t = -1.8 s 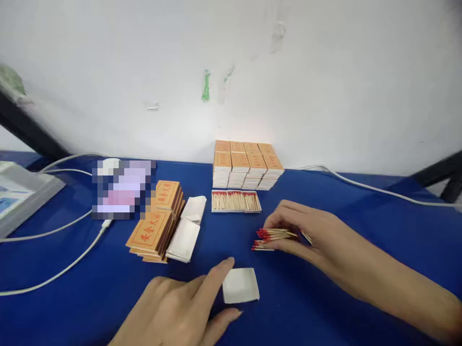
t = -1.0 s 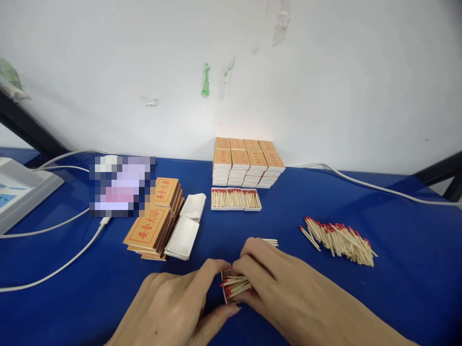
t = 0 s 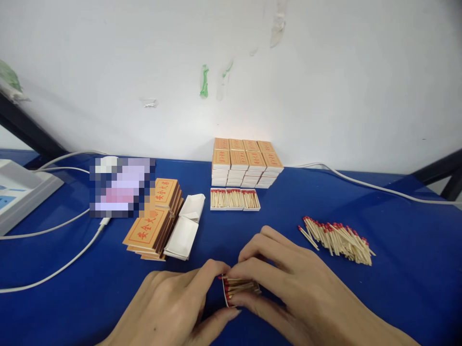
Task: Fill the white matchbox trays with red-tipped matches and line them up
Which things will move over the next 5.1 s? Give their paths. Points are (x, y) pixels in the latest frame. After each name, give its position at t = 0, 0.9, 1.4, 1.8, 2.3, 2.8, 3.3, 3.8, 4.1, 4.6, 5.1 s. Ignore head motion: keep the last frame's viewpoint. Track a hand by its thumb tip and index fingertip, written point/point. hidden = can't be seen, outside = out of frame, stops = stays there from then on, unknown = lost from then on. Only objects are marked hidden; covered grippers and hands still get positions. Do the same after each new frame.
small bunch of red-tipped matches: (259, 243) (259, 243) (259, 243) (259, 243) (259, 243) (259, 243) (259, 243) (259, 243) (258, 249) (241, 281) hidden
left hand: (226, 303)/(228, 288) (231, 302)/(232, 280) (231, 299)/(232, 275) (237, 299)/(232, 276) (233, 298)/(231, 278) (236, 301)/(231, 279) (241, 304)/(235, 280) (227, 295)/(233, 274) (229, 299)/(236, 273) (229, 299)/(233, 279) (232, 297)/(239, 273)
right hand: (231, 285)/(234, 289) (244, 269)/(239, 284) (252, 270)/(245, 288) (253, 301)/(257, 292) (252, 297)/(256, 290) (249, 276)/(257, 284) (240, 293)/(250, 295) (263, 244)/(268, 238) (261, 246)/(262, 254) (247, 277)/(248, 289) (243, 269)/(245, 277)

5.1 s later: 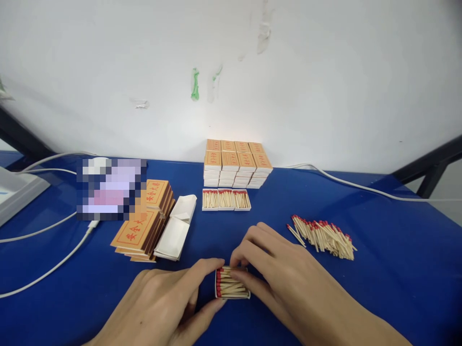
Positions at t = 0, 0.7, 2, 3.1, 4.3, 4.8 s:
white matchbox tray: (232, 283) (232, 282) (232, 266) (263, 198) (255, 197) (255, 197)
left hand: (221, 294)/(227, 271) (208, 282)/(225, 253) (209, 283)/(218, 264) (205, 286)/(213, 250) unknown
right hand: (232, 267)/(234, 275) (233, 314)/(230, 271) (243, 286)/(232, 260) (262, 207)/(258, 192) (189, 222)/(188, 215) (195, 213)/(198, 221)

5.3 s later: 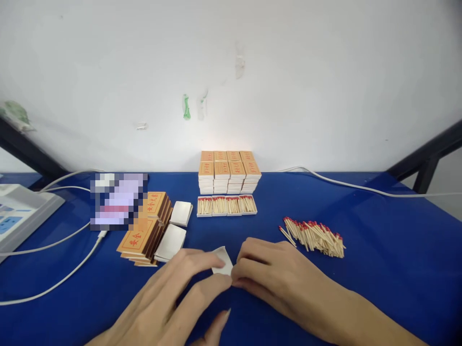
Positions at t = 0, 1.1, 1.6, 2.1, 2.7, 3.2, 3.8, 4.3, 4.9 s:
white matchbox tray: (222, 262) (226, 277) stops
right hand: (234, 276)/(234, 284) (284, 226)/(293, 236) (274, 227)/(285, 242) (287, 233)/(294, 247) (277, 233)/(277, 242) (265, 229)/(283, 243) (287, 219)/(295, 228) (281, 230)/(287, 241) (273, 231)/(282, 245)

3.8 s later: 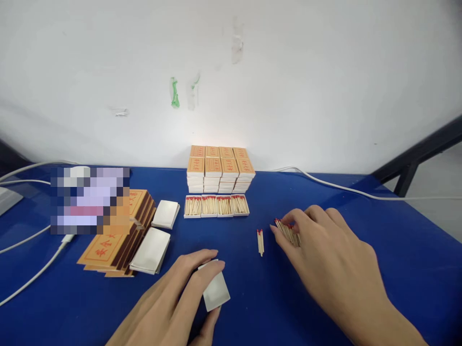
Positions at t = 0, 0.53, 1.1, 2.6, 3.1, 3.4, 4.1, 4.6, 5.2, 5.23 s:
right hand: (281, 223)/(289, 232) (275, 234)/(280, 247) (267, 235)/(276, 251) (281, 226)/(284, 236) (280, 221)/(286, 234) (277, 236)/(283, 248) (287, 239)/(293, 248) (276, 241)/(279, 253) (278, 237)/(282, 249) (276, 235)/(280, 248)

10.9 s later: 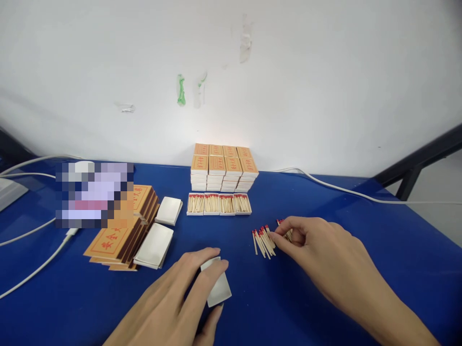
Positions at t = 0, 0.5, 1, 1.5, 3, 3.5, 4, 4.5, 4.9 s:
right hand: (272, 230)/(278, 242) (256, 234)/(270, 242) (249, 252)/(252, 232) (245, 248)/(248, 233) (253, 247)/(257, 232) (278, 224)/(286, 232) (280, 223)/(286, 239) (270, 225)/(264, 229) (277, 223)/(271, 232)

